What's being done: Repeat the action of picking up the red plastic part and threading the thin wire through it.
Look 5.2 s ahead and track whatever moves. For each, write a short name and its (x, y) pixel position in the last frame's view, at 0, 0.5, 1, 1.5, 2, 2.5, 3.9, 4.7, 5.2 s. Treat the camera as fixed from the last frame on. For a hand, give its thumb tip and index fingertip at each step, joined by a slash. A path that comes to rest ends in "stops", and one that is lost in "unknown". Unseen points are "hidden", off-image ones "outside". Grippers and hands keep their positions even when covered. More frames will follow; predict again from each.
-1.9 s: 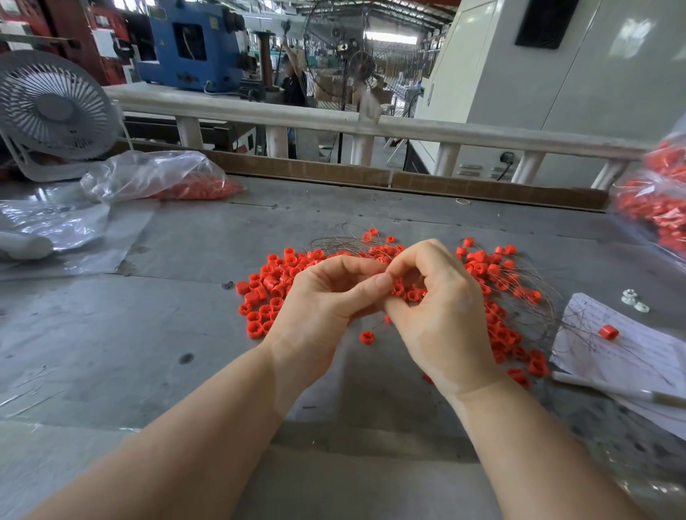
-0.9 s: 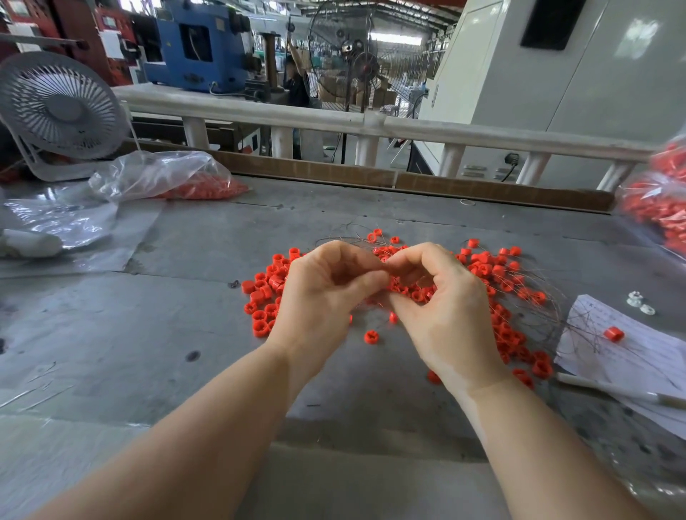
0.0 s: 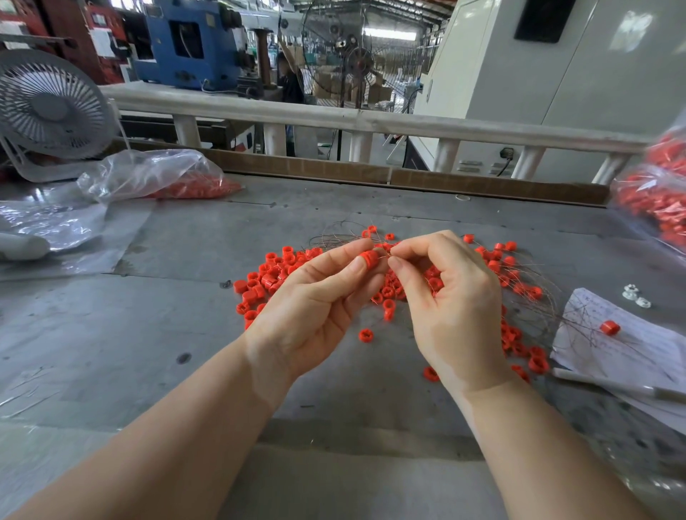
red plastic cap: (368, 258) (370, 260) (373, 261) (375, 258) (382, 267) (382, 273) (378, 268) hidden hidden
left hand: (366, 265)/(380, 247) (369, 270)/(384, 249) (373, 273)/(383, 250) (377, 274)/(388, 254) (385, 279)/(389, 262) (386, 287)/(394, 267) (385, 278)/(399, 268) (391, 275)/(397, 267) (391, 278)/(392, 279)
right hand: (395, 253)/(394, 257) (398, 253)/(397, 256) (397, 251)/(396, 255) (376, 258)/(374, 251) (369, 268)/(378, 266) (375, 271)/(377, 272) (361, 275)/(362, 262) (387, 252)/(359, 271) (383, 261)/(362, 280)

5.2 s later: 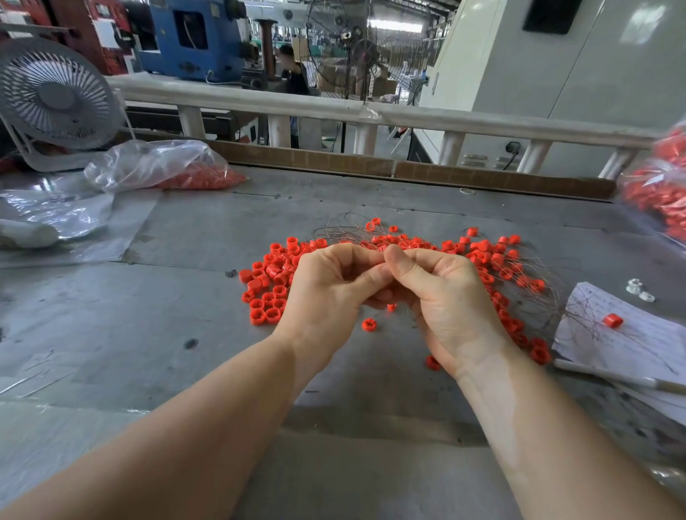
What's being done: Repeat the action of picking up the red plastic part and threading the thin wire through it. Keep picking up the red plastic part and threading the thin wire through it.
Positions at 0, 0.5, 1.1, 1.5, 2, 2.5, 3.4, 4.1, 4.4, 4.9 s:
red plastic cap: hidden (383, 251) (384, 248) (382, 250) (420, 240) (447, 232) hidden hidden hidden hidden
thin metal wire: hidden hidden hidden hidden (392, 258) (480, 241) hidden hidden hidden hidden
left hand: (395, 267)/(396, 268) (384, 257)/(400, 249) (385, 258)/(399, 251) (387, 257)/(398, 250) (355, 242)/(362, 252) (368, 251)/(374, 256) (356, 270)/(359, 273) (355, 282)/(346, 276) (366, 284)/(351, 279) (372, 290)/(359, 286)
right hand: (387, 250)/(367, 269) (387, 255)/(383, 239) (389, 246)/(386, 239) (386, 248)/(383, 250) (396, 259)/(394, 265) (504, 238)/(499, 249) (423, 270)/(412, 260) (408, 283)/(389, 265) (420, 281)/(389, 263) (424, 277)/(410, 266)

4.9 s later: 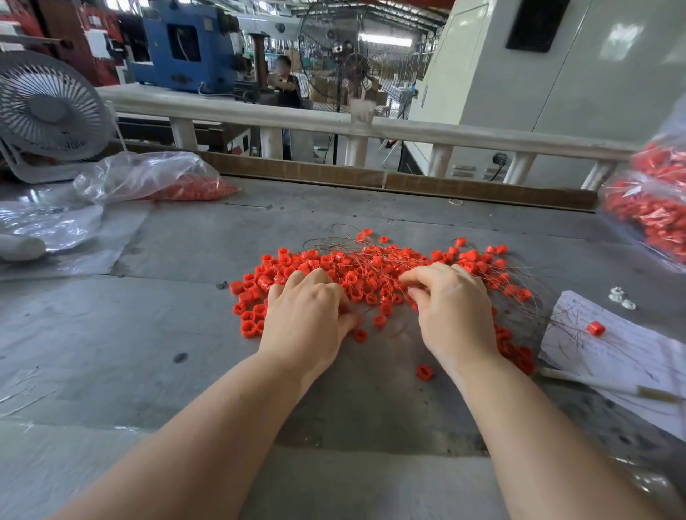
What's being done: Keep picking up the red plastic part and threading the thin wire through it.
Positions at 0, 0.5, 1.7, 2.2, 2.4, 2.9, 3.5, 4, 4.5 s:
thin metal wire: hidden (394, 281) (376, 272) (380, 254) (379, 263) (378, 267) (378, 273) stops
left hand: (363, 301)/(350, 296) (362, 280)/(356, 283) (383, 292)/(389, 294) (357, 272)/(370, 267) (355, 277)/(368, 258) (358, 274)/(369, 256) (350, 276)/(371, 261) stops
right hand: (414, 287)/(400, 277) (409, 277)/(403, 277) (376, 266)/(364, 265) (398, 250)/(383, 249) (393, 260)/(379, 256) (388, 269)/(378, 267) (386, 271)/(377, 273) stops

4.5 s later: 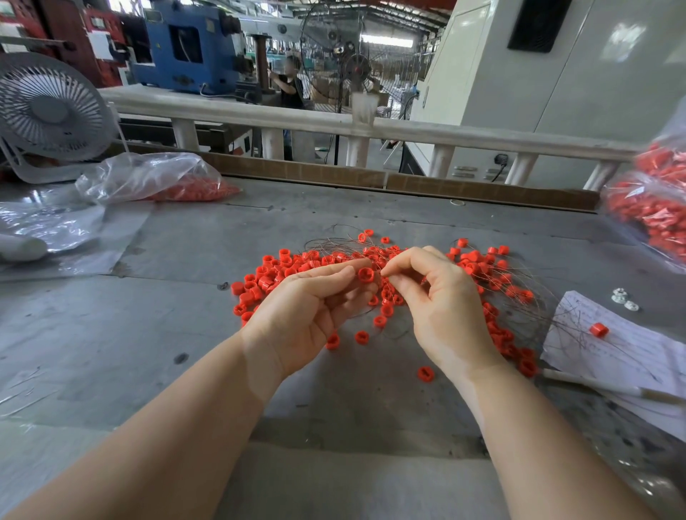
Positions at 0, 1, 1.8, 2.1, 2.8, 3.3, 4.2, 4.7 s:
red plastic cap: (367, 274) (367, 275) (364, 265) (365, 264) (354, 256) (357, 270) (363, 270) (366, 272)
left hand: (354, 275)/(375, 265) (359, 286)/(376, 266) (358, 278)/(376, 259) (359, 274)/(377, 259) (352, 264)/(366, 250) (354, 272)/(364, 261) (358, 275)/(372, 262) (361, 279)/(375, 267)
right hand: (387, 273)/(378, 276) (389, 275)/(378, 275) (386, 274)/(371, 265) (381, 278)/(372, 274) (379, 279)/(369, 274) (401, 281)/(387, 276) (372, 280)/(363, 270) (377, 277)/(371, 279)

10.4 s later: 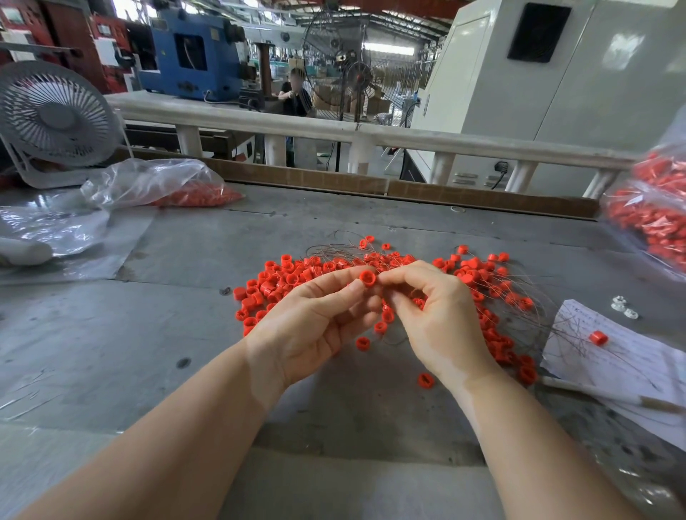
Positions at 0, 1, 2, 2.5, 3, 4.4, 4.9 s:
red plastic cap: (368, 278) (352, 267) (362, 271) (369, 272) stops
small red plastic insert: hidden hidden hidden (392, 265) (382, 270) (375, 270) (375, 273)
left hand: (367, 287)/(381, 276) (351, 273)/(363, 264) (360, 277)/(376, 268) (363, 279)/(377, 268) (369, 282)/(380, 268) (370, 282)/(384, 273) (370, 283)/(383, 275)
right hand: (386, 287)/(370, 280) (386, 286)/(375, 286) (385, 285)/(386, 288) (393, 275)/(387, 270) (388, 272)/(384, 273) (382, 273)/(376, 274) (383, 273)/(379, 277)

